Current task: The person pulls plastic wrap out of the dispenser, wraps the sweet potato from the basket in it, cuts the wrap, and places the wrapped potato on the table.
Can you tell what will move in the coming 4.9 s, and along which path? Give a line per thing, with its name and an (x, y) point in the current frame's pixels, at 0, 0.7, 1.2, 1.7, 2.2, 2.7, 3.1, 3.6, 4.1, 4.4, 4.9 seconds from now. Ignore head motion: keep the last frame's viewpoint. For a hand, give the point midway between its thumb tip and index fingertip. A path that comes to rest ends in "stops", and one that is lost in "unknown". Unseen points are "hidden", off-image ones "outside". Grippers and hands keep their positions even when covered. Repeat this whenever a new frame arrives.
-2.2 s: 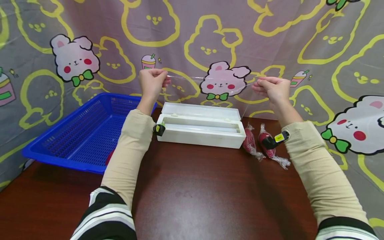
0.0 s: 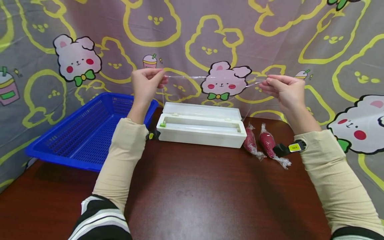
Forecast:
clear plastic wrap sheet: (208, 98) (209, 116) (208, 131) (207, 146) (201, 163) stops
left hand: (164, 70) (161, 101) (163, 123) (162, 147) (161, 165) (162, 173) (165, 174) (164, 176) (164, 177) (162, 175) (162, 153)
right hand: (267, 76) (274, 104) (265, 131) (259, 151) (245, 175) (238, 182) (237, 183) (234, 183) stops

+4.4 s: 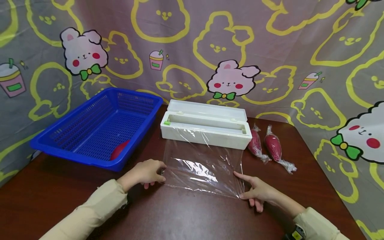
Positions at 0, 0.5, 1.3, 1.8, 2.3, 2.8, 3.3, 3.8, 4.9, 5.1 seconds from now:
left hand: (165, 174) (165, 152) (143, 131) (127, 123) (119, 131) (114, 135) (112, 138) (116, 145) (118, 147) (116, 142)

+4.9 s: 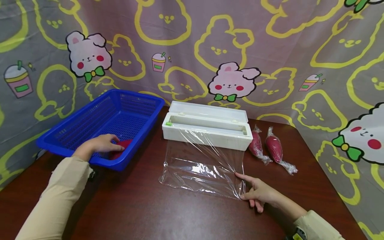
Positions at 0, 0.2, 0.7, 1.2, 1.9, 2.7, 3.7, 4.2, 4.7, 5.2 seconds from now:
red sweet potato: (121, 147) (121, 145) (122, 133) (119, 118) (156, 119) (194, 143) (206, 165) stops
left hand: (120, 147) (118, 142) (118, 129) (114, 117) (151, 118) (192, 143) (206, 163) (205, 163) (202, 160) (187, 167)

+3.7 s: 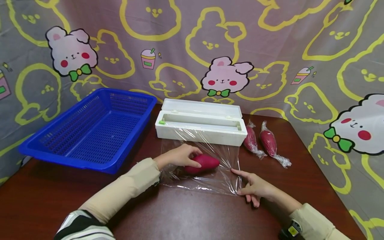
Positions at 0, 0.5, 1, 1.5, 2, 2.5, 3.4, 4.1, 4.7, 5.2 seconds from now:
clear plastic wrap sheet: hidden hidden (201, 162) (200, 162) (201, 162) (201, 162) (201, 160) (201, 158) (201, 155) (202, 152)
red sweet potato: (202, 163) (201, 165) (201, 164) (201, 165) (201, 165) (201, 165) (201, 165) (198, 172) (200, 164) (201, 159)
left hand: (201, 161) (201, 162) (197, 159) (182, 167) (165, 181) (157, 186) (160, 180) (161, 171) (162, 159) (164, 153)

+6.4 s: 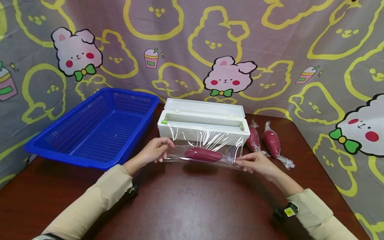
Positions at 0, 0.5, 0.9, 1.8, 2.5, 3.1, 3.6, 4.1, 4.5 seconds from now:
clear plastic wrap sheet: (204, 149) (204, 150) (205, 150) (205, 151) (205, 146) (207, 144) (207, 140) stops
red sweet potato: (203, 155) (204, 157) (205, 158) (204, 158) (204, 152) (205, 145) stops
left hand: (171, 147) (172, 154) (174, 154) (177, 162) (177, 153) (178, 143) (185, 134) (188, 138) (189, 144)
right hand: (237, 162) (238, 166) (239, 167) (238, 167) (238, 159) (236, 145) (229, 142) (224, 141) (222, 141)

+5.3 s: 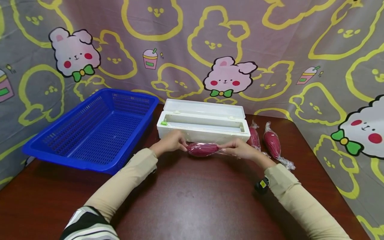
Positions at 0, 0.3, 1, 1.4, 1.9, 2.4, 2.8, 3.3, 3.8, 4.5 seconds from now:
left hand: (186, 150) (186, 150) (184, 139) (171, 122) (168, 123) stops
right hand: (220, 149) (219, 147) (220, 150) (221, 154) (222, 142) (202, 128) (180, 117) (165, 120) (161, 121) (165, 123)

